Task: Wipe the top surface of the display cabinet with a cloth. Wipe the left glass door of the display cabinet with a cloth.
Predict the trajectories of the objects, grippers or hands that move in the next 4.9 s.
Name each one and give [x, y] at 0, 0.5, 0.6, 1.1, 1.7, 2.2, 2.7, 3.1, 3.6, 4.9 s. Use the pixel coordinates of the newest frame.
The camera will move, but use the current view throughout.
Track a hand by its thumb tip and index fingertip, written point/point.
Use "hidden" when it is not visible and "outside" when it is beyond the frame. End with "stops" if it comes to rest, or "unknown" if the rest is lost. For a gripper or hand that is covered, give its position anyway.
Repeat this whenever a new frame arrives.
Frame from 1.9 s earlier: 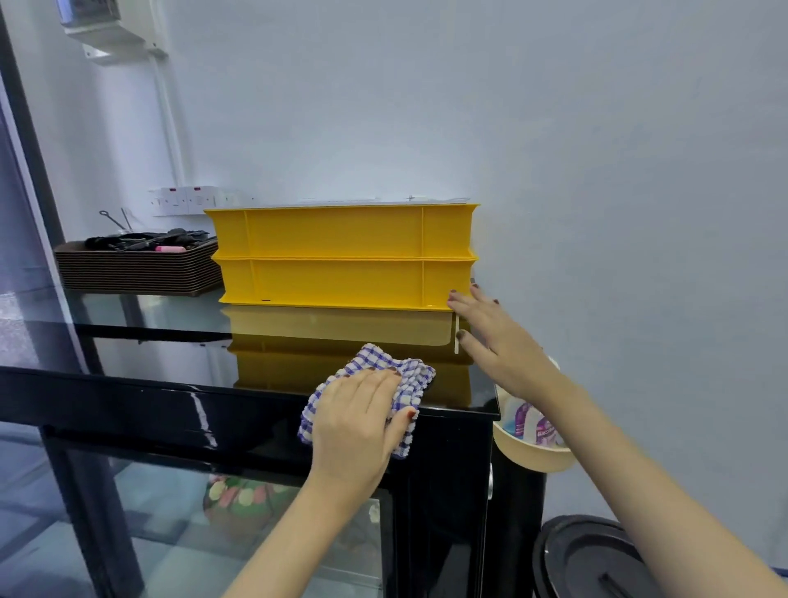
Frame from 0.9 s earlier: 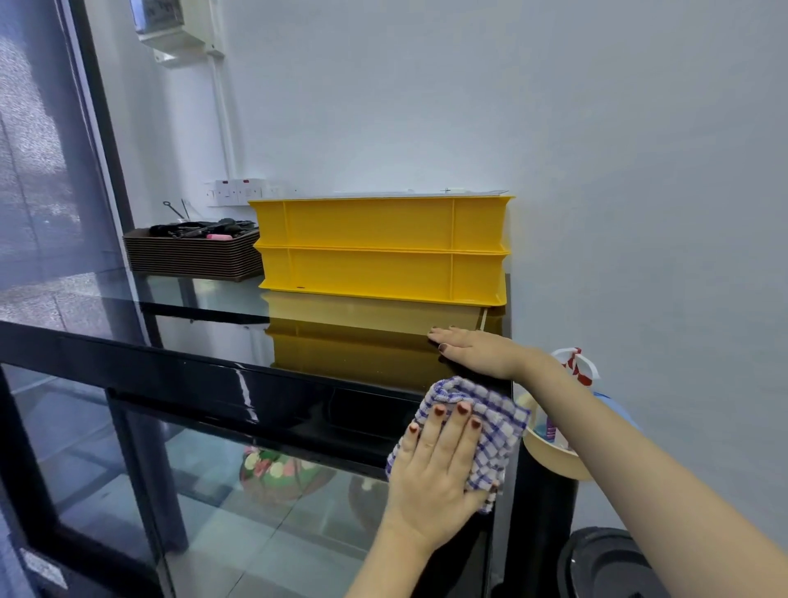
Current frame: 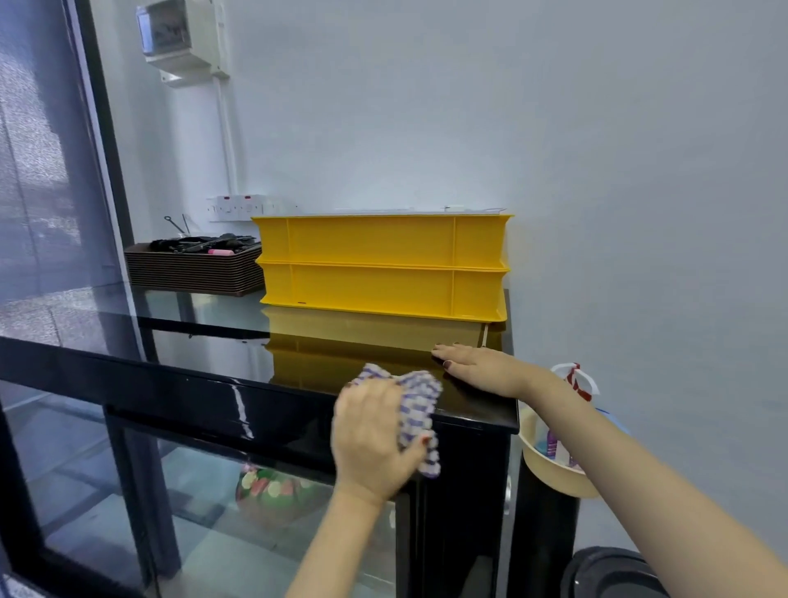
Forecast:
blue and white checkered cloth: [400, 413] [481, 428] [431, 420] [446, 425] [404, 417] [244, 383] [144, 365] [86, 355] [45, 348] outside
left hand: [425, 413]/[396, 377] [515, 439]/[477, 395] [457, 427]/[426, 388] [475, 440]/[451, 393] [430, 424]/[406, 388] [255, 375]/[243, 354] [150, 358]/[152, 347] [89, 349]/[98, 336] [46, 338]/[59, 328] outside
right hand: [445, 363]/[430, 349] [448, 363]/[435, 348] [446, 364]/[431, 349] [444, 363]/[430, 350] [444, 363]/[429, 349] [393, 376]/[404, 363] [231, 388]/[251, 372] [173, 371]/[194, 346] [116, 364]/[129, 328] outside

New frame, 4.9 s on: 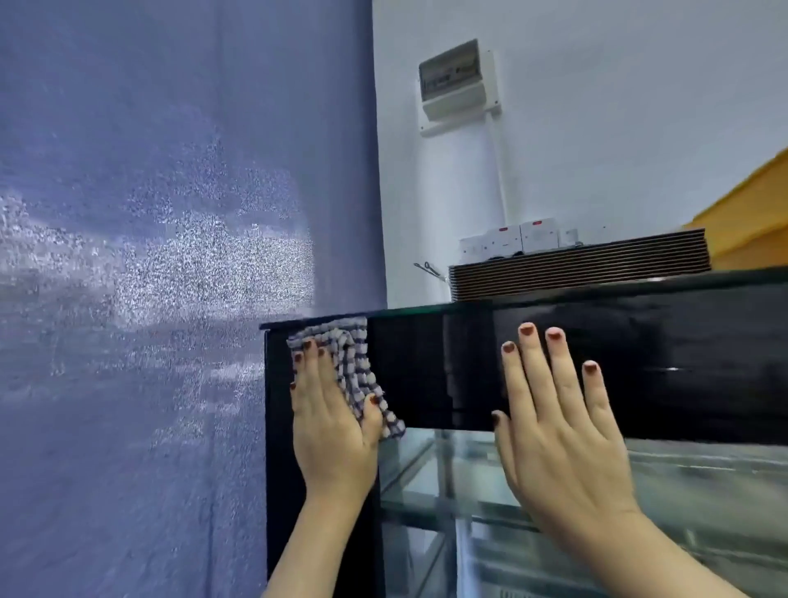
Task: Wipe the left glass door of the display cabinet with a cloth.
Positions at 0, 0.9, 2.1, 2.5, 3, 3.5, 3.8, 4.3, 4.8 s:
blue and white checkered cloth: [342, 372] [336, 484] [365, 354] [370, 367] [308, 486] [310, 385] [313, 418] outside outside
left hand: [371, 394]/[324, 353] [363, 492]/[300, 452] [363, 344]/[329, 308] [377, 361]/[351, 313] [314, 497]/[279, 444] [325, 382]/[273, 351] [336, 419]/[283, 379] outside outside
right hand: [505, 404]/[522, 335] [466, 579]/[476, 496] [453, 584]/[469, 505] [452, 584]/[468, 502] [454, 580]/[470, 499] [453, 584]/[470, 499] [453, 584]/[468, 496] outside outside

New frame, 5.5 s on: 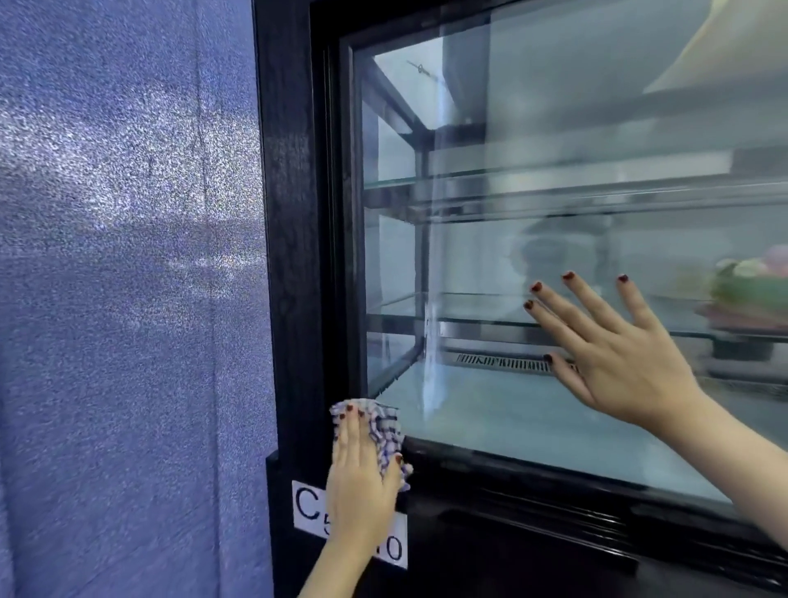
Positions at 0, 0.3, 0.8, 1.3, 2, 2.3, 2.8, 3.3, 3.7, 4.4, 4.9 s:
blue and white checkered cloth: [372, 441] [361, 439] [396, 453] [486, 468] [718, 492] [670, 424] [783, 520] [650, 457] outside outside outside
left hand: [396, 453]/[357, 407] [382, 455]/[339, 406] [425, 463]/[381, 415] [524, 474]/[475, 435] [748, 515]/[706, 436] [702, 427]/[641, 365] outside/[787, 462] [693, 464]/[629, 396] outside outside outside
right hand: [553, 343]/[540, 290] [549, 345]/[536, 289] [551, 345]/[538, 290] [590, 359]/[560, 315] outside outside outside outside outside outside outside

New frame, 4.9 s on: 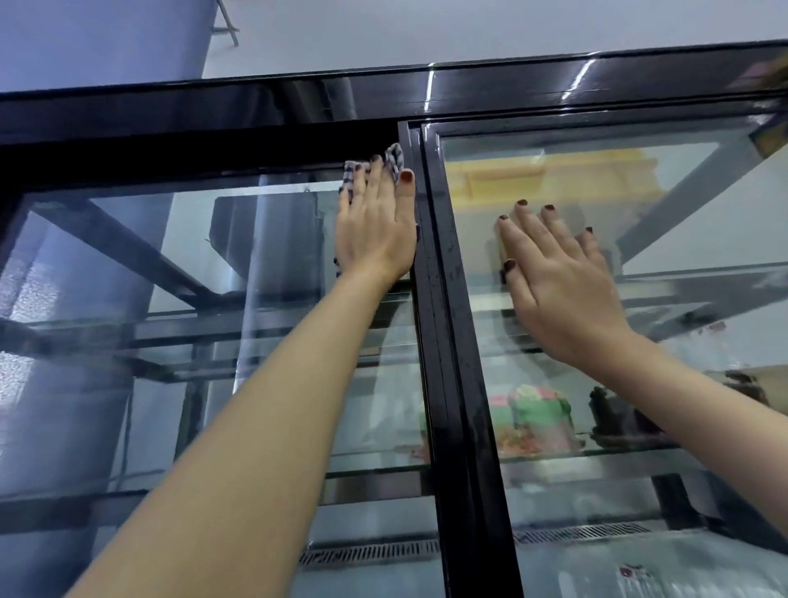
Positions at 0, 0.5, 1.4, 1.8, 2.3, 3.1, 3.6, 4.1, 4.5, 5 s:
blue and white checkered cloth: [376, 203] [373, 167] [372, 231] [379, 169] [208, 176] [347, 162] [350, 168] [337, 173] [129, 184] [77, 188]
left hand: [406, 178]/[381, 158] [397, 142]/[376, 127] [382, 224]/[379, 192] [394, 164]/[380, 129] [210, 167]/[181, 140] [364, 154]/[331, 111] [362, 161]/[366, 121] [342, 164]/[347, 128] [135, 181]/[132, 153] [90, 183]/[62, 170]
right hand: [512, 264]/[501, 213] [472, 195]/[474, 151] [447, 184]/[456, 154] [439, 182]/[452, 151] [390, 209]/[405, 148] [411, 200]/[407, 148] [408, 199]/[408, 147] [407, 200]/[406, 149] [405, 201]/[408, 151] [410, 205]/[407, 153]

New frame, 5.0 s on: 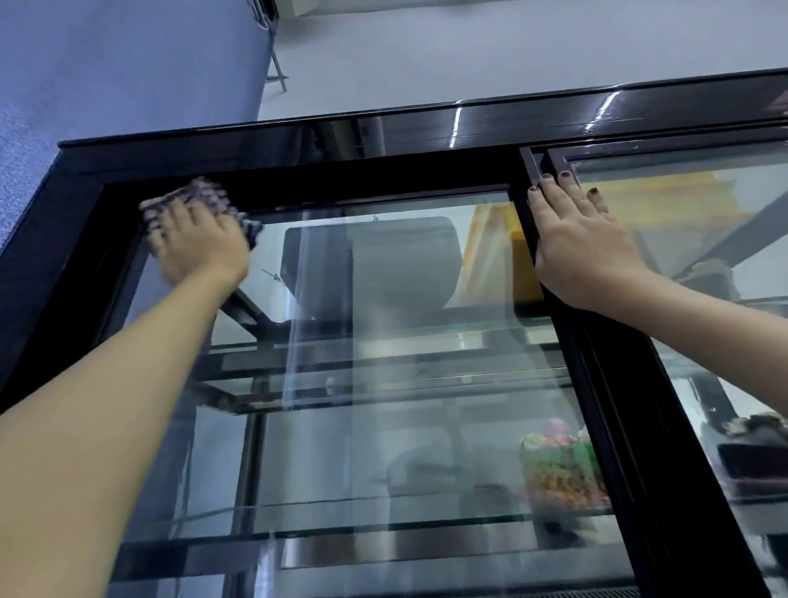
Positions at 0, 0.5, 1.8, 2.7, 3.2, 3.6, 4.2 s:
blue and white checkered cloth: [199, 219] [251, 212] [133, 297] [469, 411] [68, 438] [365, 446] [277, 486]
left hand: [214, 214]/[186, 202] [264, 205]/[242, 183] [148, 309]/[119, 284] [487, 432]/[458, 371] [70, 463]/[39, 422] [390, 464]/[343, 409] [286, 504]/[259, 436]
right hand: [545, 228]/[536, 177] [540, 231]/[535, 179] [556, 249]/[570, 200] [587, 276]/[586, 226] [570, 309]/[579, 253] [584, 317]/[586, 260] [592, 342]/[594, 278]

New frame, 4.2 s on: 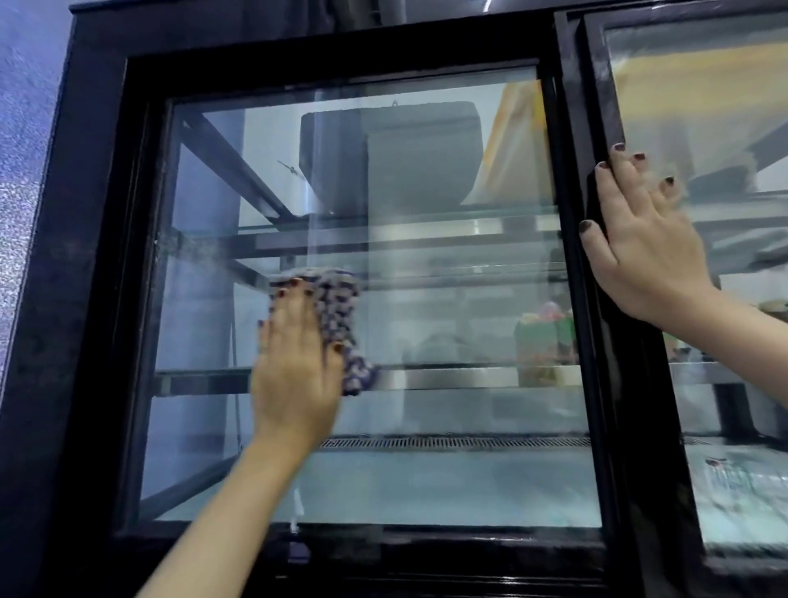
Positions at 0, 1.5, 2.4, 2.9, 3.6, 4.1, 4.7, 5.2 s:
blue and white checkered cloth: [319, 327] [554, 433] [128, 479] [324, 539] [460, 555] [554, 339] [524, 84] [269, 95]
left hand: [327, 338]/[301, 292] [573, 466]/[542, 400] [138, 506]/[103, 474] [314, 591]/[324, 514] [447, 588]/[470, 543] [577, 347]/[559, 290] [545, 83]/[526, 44] [269, 90]/[246, 63]
right hand: [587, 219]/[603, 161] [593, 335]/[592, 274] [572, 351]/[580, 284] [578, 361]/[585, 294] [594, 341]/[584, 276] [671, 196]/[684, 143] [604, 195]/[618, 140] [532, 173]/[577, 103]

